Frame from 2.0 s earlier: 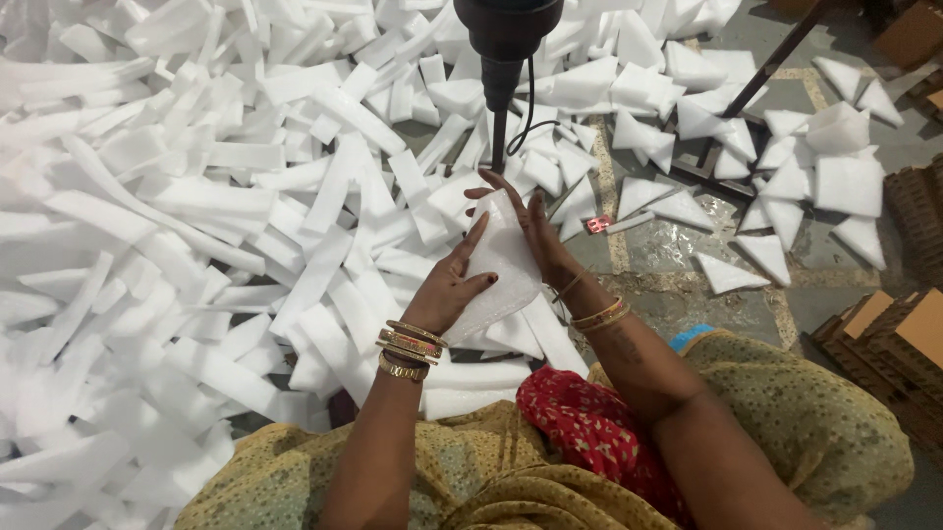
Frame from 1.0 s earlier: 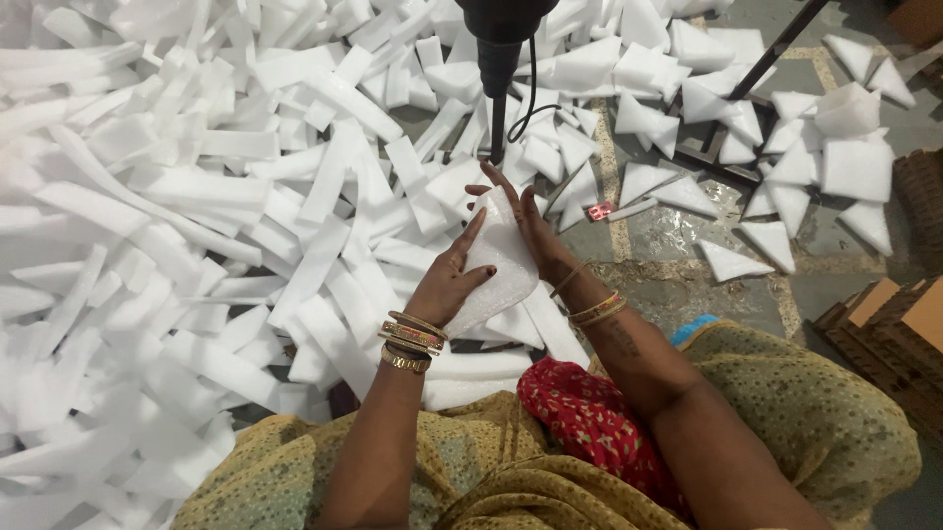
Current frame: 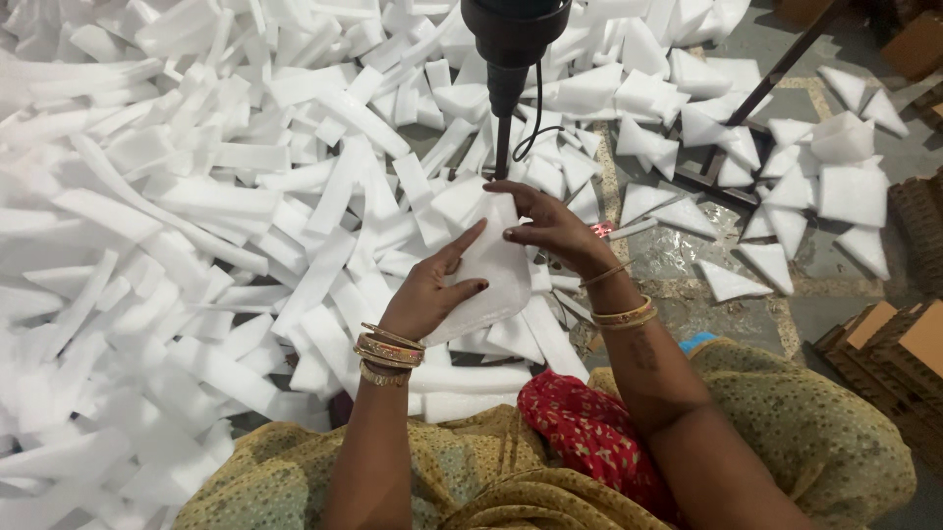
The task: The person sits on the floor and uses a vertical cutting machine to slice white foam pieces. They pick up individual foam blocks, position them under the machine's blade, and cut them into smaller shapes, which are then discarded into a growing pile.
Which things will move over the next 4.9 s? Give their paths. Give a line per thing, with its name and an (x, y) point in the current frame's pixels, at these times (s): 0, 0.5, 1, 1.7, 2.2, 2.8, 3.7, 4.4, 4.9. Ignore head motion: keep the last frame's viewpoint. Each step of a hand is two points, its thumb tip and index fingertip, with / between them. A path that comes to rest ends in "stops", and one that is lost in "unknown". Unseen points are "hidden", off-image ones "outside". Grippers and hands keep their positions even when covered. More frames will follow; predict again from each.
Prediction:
folded white foam corner piece: (489, 265) (480, 235) (476, 232) (471, 232) (523, 266) hidden hidden hidden hidden
long white foam strip: (470, 380) (470, 380) (470, 380) (470, 380) (470, 380) (470, 380) hidden (470, 373) (387, 296)
left hand: (485, 286)/(480, 223) (406, 241)/(400, 203) (415, 240)/(395, 190) (388, 232)/(402, 202) (428, 247)/(425, 231) (445, 274)/(436, 258) (459, 394)/(459, 379) (457, 395)/(445, 369) (406, 312)/(379, 282)
right hand: (508, 238)/(491, 189) (531, 232)/(540, 179) (537, 207)/(543, 179) (535, 198)/(533, 180) (551, 236)/(538, 219) (677, 65)/(692, 39) (489, 255)/(491, 240) (447, 265)/(444, 257) (529, 199)/(531, 180)

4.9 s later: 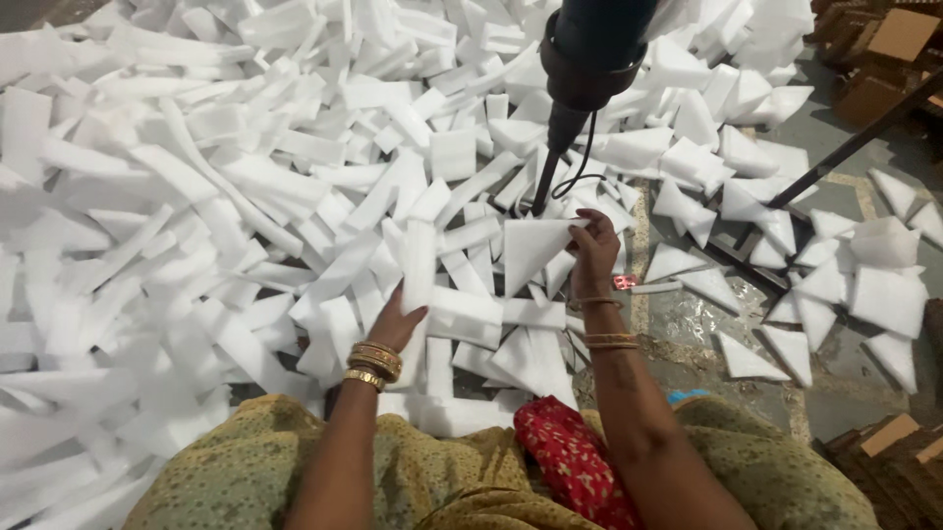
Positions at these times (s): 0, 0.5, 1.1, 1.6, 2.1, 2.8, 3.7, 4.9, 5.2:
long white foam strip: (417, 287) (451, 299) (458, 305) (487, 320) (484, 319) (485, 321) (533, 279) (535, 320) (492, 328)
white foam triangle: (532, 247) (504, 261) (503, 267) (519, 289) (514, 289) (514, 290) (555, 254) (559, 284) (530, 293)
left hand: (428, 309)/(408, 275) (461, 290)/(456, 269) (451, 284)/(438, 253) (483, 288)/(470, 251) (489, 292)/(469, 248) (492, 295)/(473, 251) (507, 228)/(522, 203) (513, 267)/(510, 228) (485, 282)/(481, 243)
right hand: (570, 229)/(575, 212) (520, 247)/(523, 226) (518, 275)/(514, 242) (523, 288)/(521, 253) (521, 291)/(513, 245) (519, 292)/(511, 246) (561, 248)/(557, 203) (560, 277)/(553, 221) (526, 291)/(516, 233)

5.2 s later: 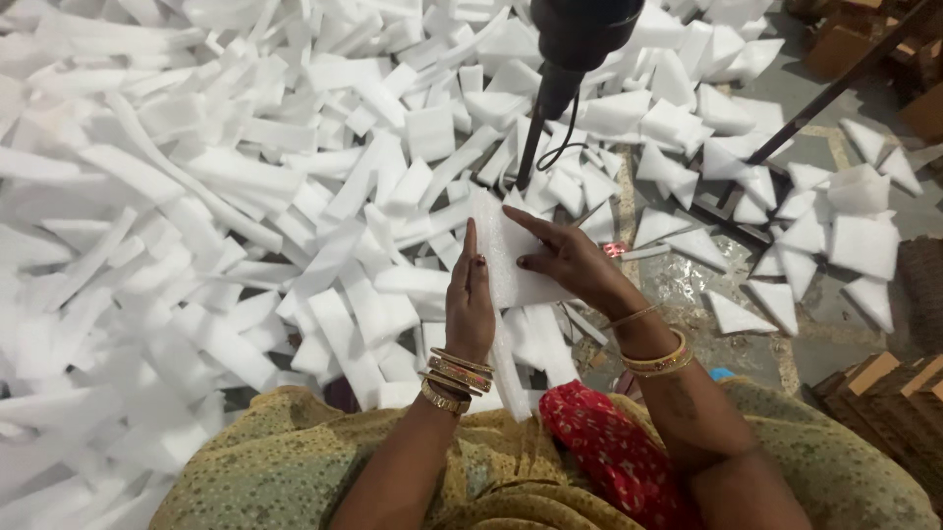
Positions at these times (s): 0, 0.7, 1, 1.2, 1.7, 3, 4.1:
long white foam strip: (498, 302) (403, 291) (393, 290) (404, 293) (427, 305) (493, 326) (588, 275)
white foam triangle: (523, 268) (434, 316) (433, 290) (445, 297) (461, 317) (540, 355) (586, 308)
white foam triangle: hidden (502, 225) (502, 225) (502, 225) (489, 240) (519, 279) (597, 211)
left hand: (479, 260)/(471, 222) (397, 258)/(389, 236) (378, 255)/(363, 240) (390, 257)/(375, 242) (418, 268)/(406, 251) (482, 274)/(500, 249) (689, 484)/(702, 412)
right hand: (520, 266)/(505, 208) (453, 323)/(445, 319) (492, 267)/(496, 246) (511, 251)/(520, 232) (494, 256)/(511, 250) (549, 276)/(531, 260) (604, 211)/(610, 204)

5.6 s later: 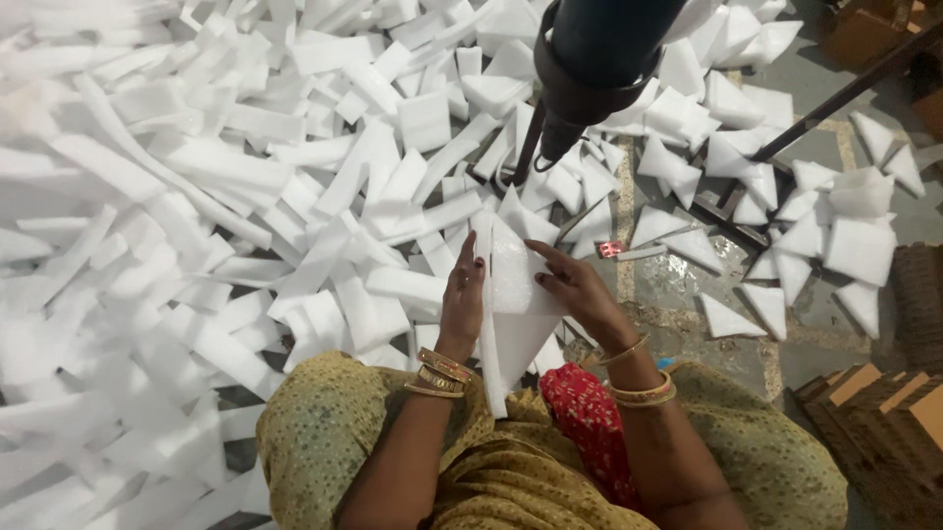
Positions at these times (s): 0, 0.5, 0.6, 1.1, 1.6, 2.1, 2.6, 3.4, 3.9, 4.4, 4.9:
long white foam strip: (489, 312) (500, 312) (500, 311) (512, 285) (553, 211) (539, 313) (507, 325) (489, 358) (535, 285) (536, 301) (550, 291)
white foam triangle: (520, 342) (532, 337) (532, 336) (542, 315) (580, 267) (572, 340) (541, 350) (545, 296) (548, 263) hidden hidden
white foam triangle: (520, 277) (529, 270) (529, 269) (542, 250) (592, 201) (573, 268) (543, 283) (467, 285) (495, 314) (507, 329) (521, 319)
left hand: (481, 261)/(474, 231) (490, 257)/(487, 230) (490, 257)/(488, 231) (490, 231)/(501, 203) (531, 149)/(541, 122) (525, 245)/(528, 208) (493, 268)/(495, 229) (477, 293)/(526, 283) (476, 295)/(454, 256) (514, 317)/(503, 257) (527, 303)/(518, 242)
right hand: (537, 278)/(530, 242) (545, 278)/(539, 239) (544, 278)/(538, 240) (550, 248)/(546, 207) (602, 172)/(591, 136) (590, 266)/(582, 218) (547, 281)/(537, 232) (551, 272)/(522, 245) (583, 234)/(578, 210) (543, 257)/(527, 235) (550, 243)/(527, 227)

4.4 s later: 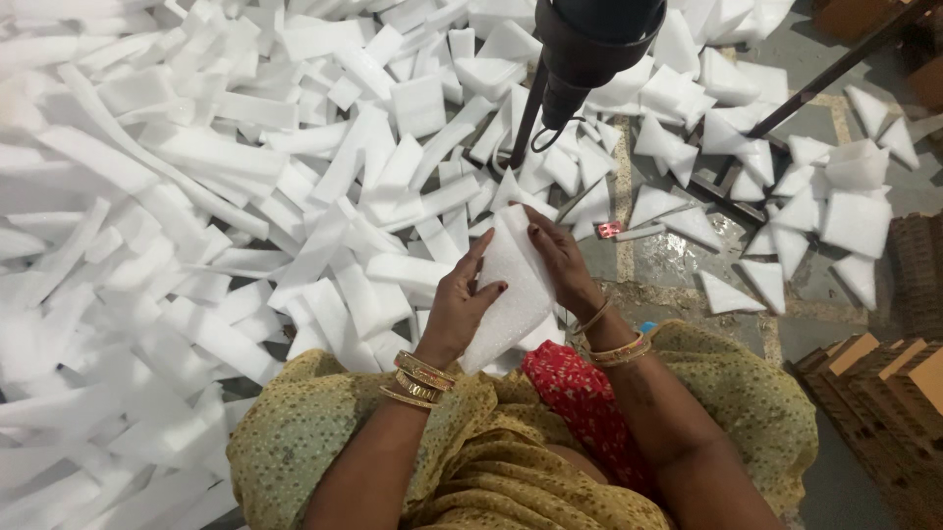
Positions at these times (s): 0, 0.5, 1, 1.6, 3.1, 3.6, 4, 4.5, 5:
long white foam strip: (528, 272) (541, 260) (545, 177) (544, 218) (519, 282) (493, 251) (458, 240) (490, 256) (517, 254)
white foam triangle: (501, 302) (514, 290) (502, 190) (509, 241) (490, 292) (460, 264) (425, 240) (451, 254) (486, 269)
left hand: (506, 288)/(492, 230) (518, 273)/(507, 214) (508, 165)/(505, 100) (517, 218)/(515, 159) (496, 275)/(500, 211) (465, 246)/(446, 169) (409, 199)/(408, 175) (452, 238)/(432, 171) (492, 255)/(484, 193)
right hand: (532, 229)/(516, 210) (537, 213)/(515, 200) (548, 117)/(532, 106) (551, 158)/(534, 155) (524, 212)/(504, 197) (525, 215)/(500, 196) (472, 275)/(479, 220) (526, 214)/(518, 185) (524, 219)/(516, 196)

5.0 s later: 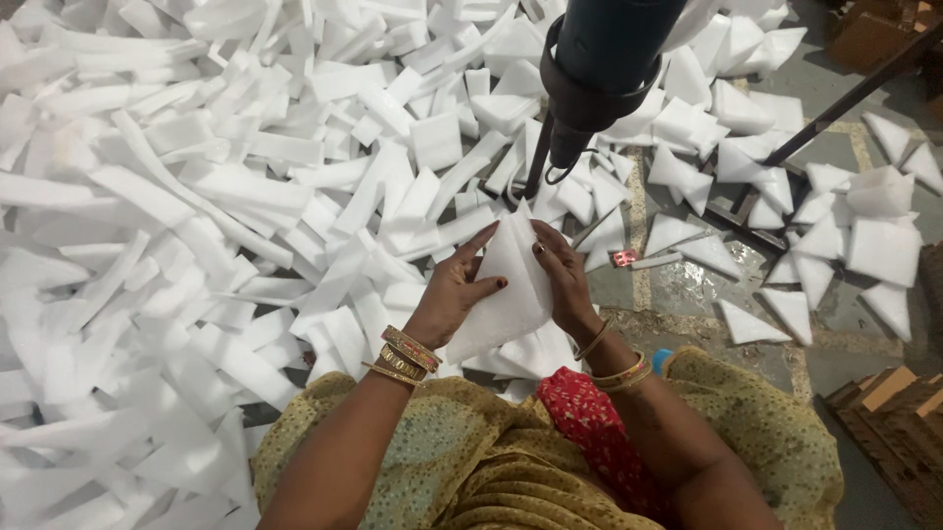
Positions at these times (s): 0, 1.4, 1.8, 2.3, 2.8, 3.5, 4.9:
long white foam strip: (530, 283) (563, 205) (565, 277) (553, 309) (554, 326) (542, 331) hidden
white foam triangle: (500, 297) (530, 214) (539, 288) (527, 312) (527, 319) (510, 321) hidden
left hand: (505, 283)/(497, 224) (536, 188)/(521, 121) (544, 273)/(535, 209) (528, 299)/(517, 234) (536, 317)/(535, 250) (523, 308)/(539, 245) (429, 241)/(425, 212)
right hand: (537, 249)/(529, 226) (580, 137)/(571, 131) (567, 226)/(555, 196) (545, 250)/(526, 218) (561, 247)/(535, 214) (547, 262)/(537, 238) (691, 106)/(727, 83)

